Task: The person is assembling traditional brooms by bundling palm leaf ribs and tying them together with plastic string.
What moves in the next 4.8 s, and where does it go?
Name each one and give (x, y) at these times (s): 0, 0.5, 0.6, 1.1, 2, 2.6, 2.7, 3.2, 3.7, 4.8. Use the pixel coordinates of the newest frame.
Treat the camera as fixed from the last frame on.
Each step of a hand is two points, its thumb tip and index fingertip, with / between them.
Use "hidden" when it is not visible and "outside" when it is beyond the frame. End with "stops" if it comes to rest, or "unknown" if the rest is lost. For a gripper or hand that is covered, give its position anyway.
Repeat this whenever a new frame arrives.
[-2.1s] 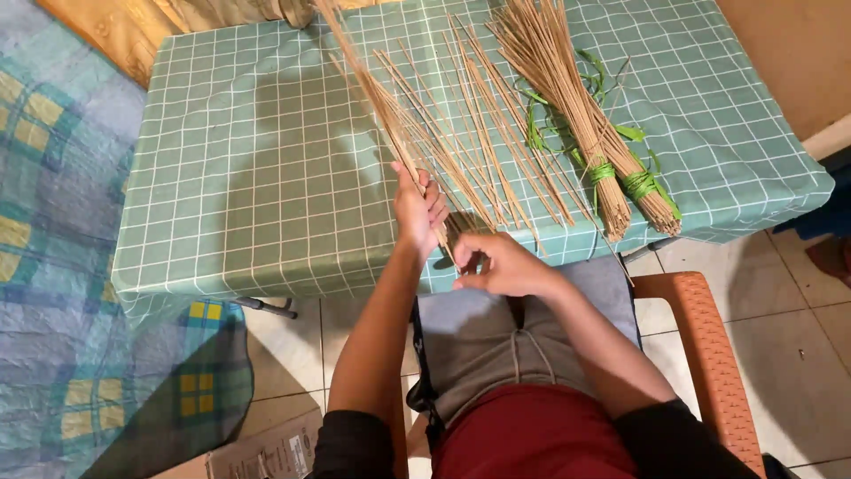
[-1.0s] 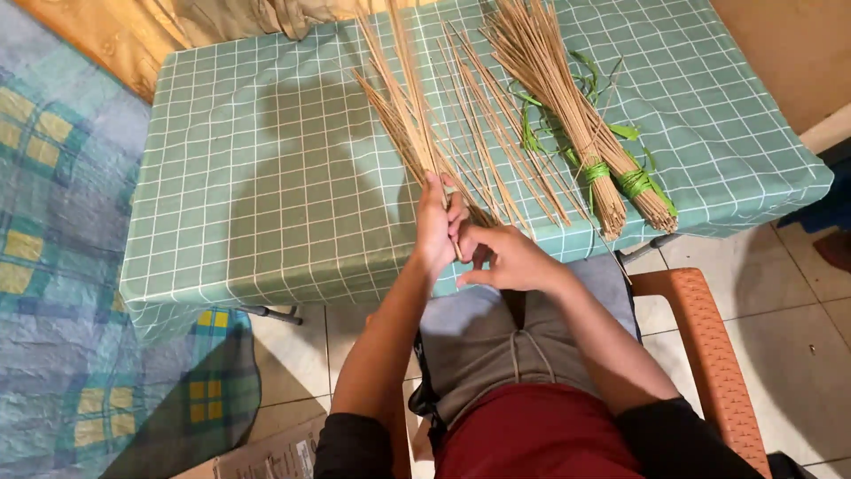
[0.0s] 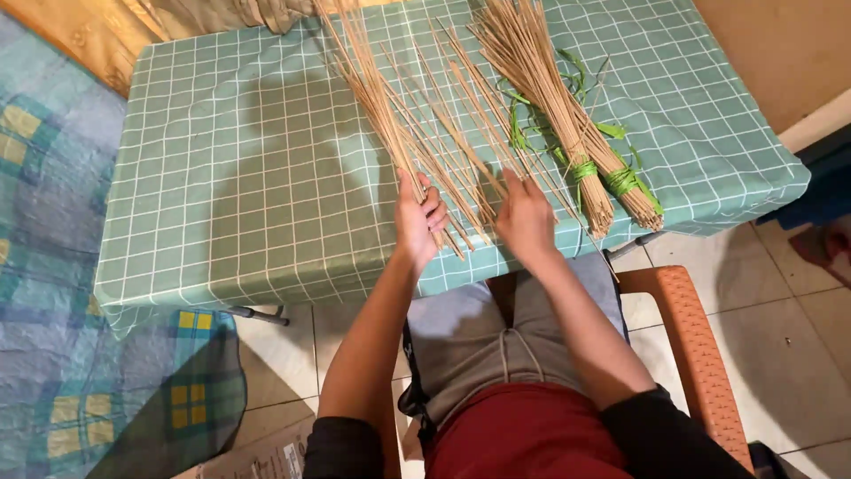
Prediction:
untied bunch of palm leaf ribs: (380, 117) (386, 121) (383, 115) (362, 123) (340, 120) (343, 120) (344, 120) (351, 119) (359, 122) (357, 124)
loose palm leaf ribs: (472, 133) (473, 140) (473, 140) (473, 140) (442, 147) (451, 144) (450, 144) (451, 145) (446, 148) (464, 140)
left hand: (396, 169)/(427, 183) (431, 166)/(431, 180) (432, 169)/(432, 185) (386, 161)/(414, 180) (349, 166)/(394, 175) (353, 165)/(395, 175) (354, 165)/(395, 175) (359, 165)/(400, 177) (371, 160)/(405, 175) (371, 163)/(406, 184)
right hand: (512, 204)/(504, 176) (447, 233)/(445, 203) (442, 240)/(441, 213) (439, 270)/(442, 220) (446, 234)/(458, 201) (488, 215)/(478, 198) (487, 215)/(478, 198) (500, 195)/(486, 186) (493, 195)/(484, 177) (438, 269)/(435, 233)

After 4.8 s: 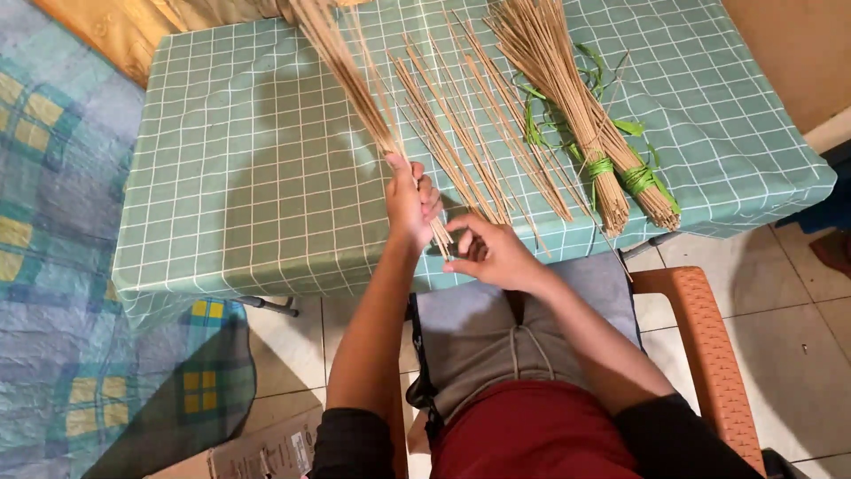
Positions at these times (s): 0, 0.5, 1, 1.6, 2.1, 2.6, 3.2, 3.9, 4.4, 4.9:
untied bunch of palm leaf ribs: (374, 117) (392, 115) (379, 111) (369, 108) (394, 110) (405, 122) (411, 121) (421, 118) (413, 114) (403, 114)
left hand: (386, 156)/(420, 178) (393, 158)/(430, 180) (392, 156)/(424, 176) (404, 155)/(425, 178) (437, 161)/(452, 190) (395, 163)/(439, 183) (409, 163)/(451, 188) (424, 166)/(463, 184) (412, 161)/(450, 183) (407, 162)/(444, 182)
right hand: (450, 264)/(448, 228) (450, 252)/(453, 212) (462, 227)/(468, 211) (519, 213)/(506, 181) (465, 237)/(456, 212) (454, 275)/(473, 260) (470, 280)/(477, 250) (469, 256)/(482, 236) (491, 216)/(508, 201) (523, 190)/(519, 191)

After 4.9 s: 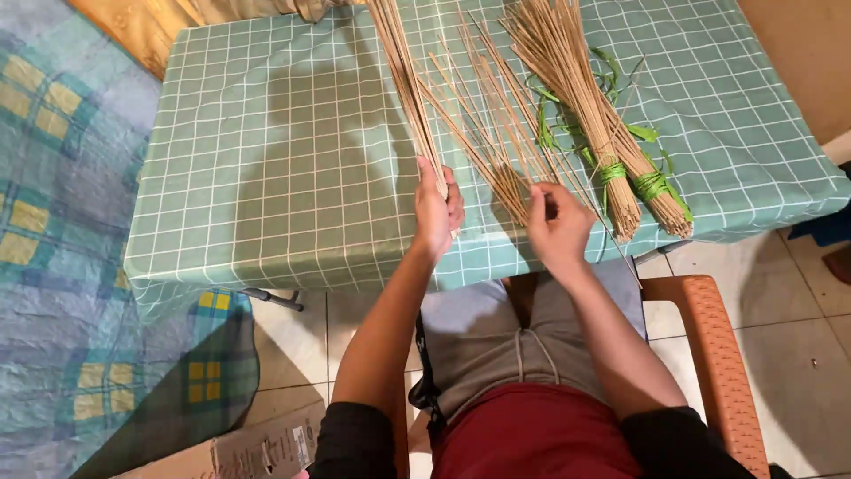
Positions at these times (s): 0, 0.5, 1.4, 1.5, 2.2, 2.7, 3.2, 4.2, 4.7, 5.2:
left hand: (417, 160)/(453, 182) (458, 162)/(462, 185) (418, 163)/(460, 180) (417, 165)/(463, 181) (424, 162)/(464, 181) (465, 167)/(466, 187) (461, 165)/(468, 190) (448, 162)/(465, 193) (459, 165)/(474, 202) (450, 160)/(457, 186)
right hand: (532, 191)/(528, 193) (468, 235)/(468, 237) (511, 213)/(518, 199) (512, 212)/(517, 198) (532, 203)/(531, 176) (480, 234)/(472, 210) (467, 242)/(475, 214) (482, 249)/(476, 217) (474, 241)/(481, 222) (534, 208)/(531, 180)

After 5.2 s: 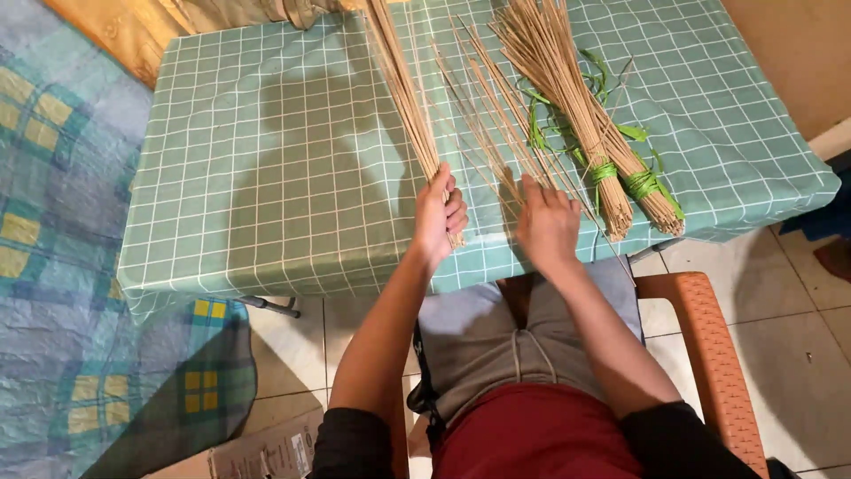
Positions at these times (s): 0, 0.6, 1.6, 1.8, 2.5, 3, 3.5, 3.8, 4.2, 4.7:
untied bunch of palm leaf ribs: (414, 117) (412, 108) (394, 82) (398, 81) (404, 82) (405, 89) (417, 105) (422, 110) (422, 115) (384, 119)
loose palm leaf ribs: (503, 133) (511, 111) (503, 102) (497, 106) (499, 112) (501, 98) (511, 127) stops
left hand: (444, 163)/(452, 188) (456, 163)/(456, 187) (422, 165)/(445, 181) (426, 162)/(446, 179) (433, 163)/(451, 186) (437, 163)/(453, 188) (469, 162)/(463, 179) (465, 171)/(463, 190) (467, 173)/(462, 190) (442, 164)/(437, 179)
right hand: (529, 209)/(525, 181) (532, 197)/(532, 161) (521, 181)/(522, 158) (530, 180)/(525, 158) (531, 182)/(530, 160) (519, 160)/(517, 138) (462, 206)/(468, 182) (465, 212)/(477, 199) (465, 217)/(478, 208) (460, 227)/(453, 226)

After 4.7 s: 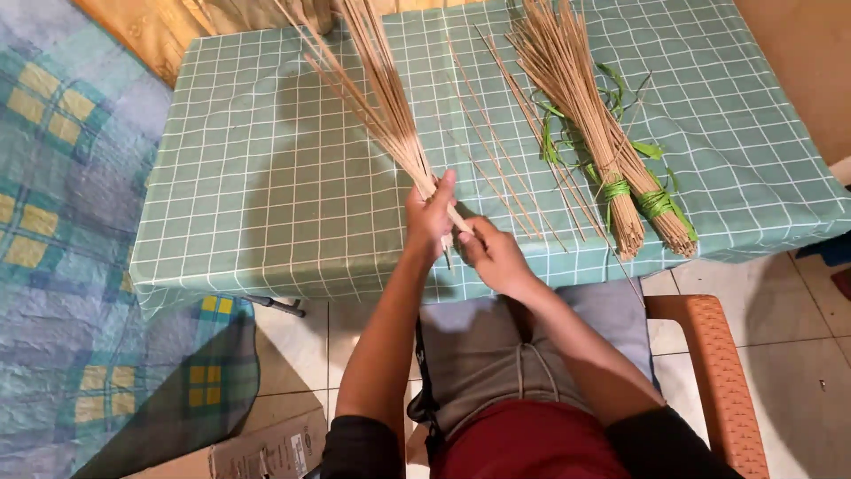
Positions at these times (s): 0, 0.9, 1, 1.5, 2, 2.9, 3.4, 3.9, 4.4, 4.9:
untied bunch of palm leaf ribs: (396, 126) (425, 122) (421, 123) (368, 121) (355, 112) (358, 99) stops
left hand: (451, 173)/(447, 188) (464, 178)/(465, 203) (464, 176)/(463, 199) (406, 162)/(423, 187) (419, 163)/(428, 193) (428, 165)/(435, 194) (425, 165)/(433, 196) stops
right hand: (467, 237)/(460, 235) (465, 238)/(471, 241) (464, 244)/(471, 243) (476, 288)/(473, 277) (467, 244)/(479, 251) (531, 198)/(536, 198) (513, 199)/(529, 187) (527, 196)/(534, 194) stops

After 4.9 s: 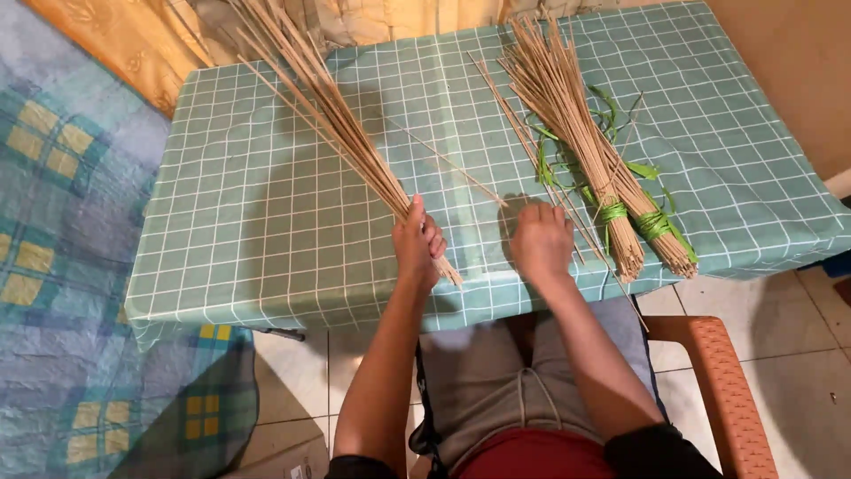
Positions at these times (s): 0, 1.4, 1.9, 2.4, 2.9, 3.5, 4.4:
untied bunch of palm leaf ribs: (350, 137) (357, 154) (335, 161) (361, 154) (352, 152) (353, 150) (402, 142)
loose palm leaf ribs: (505, 173) (530, 162) (530, 162) (530, 162) (530, 156) (522, 179) hidden
left hand: (415, 196)/(423, 221) (407, 193)/(424, 218) (392, 191)/(407, 219) (422, 193)/(431, 226) (418, 195)/(425, 226) (421, 196)/(426, 225) (450, 199)/(456, 225)
right hand: (525, 221)/(527, 220) (470, 314)/(478, 293) (482, 331)/(485, 314) (457, 283)/(472, 273) (537, 229)/(544, 203) (559, 230)/(555, 198) (463, 261)/(453, 234)

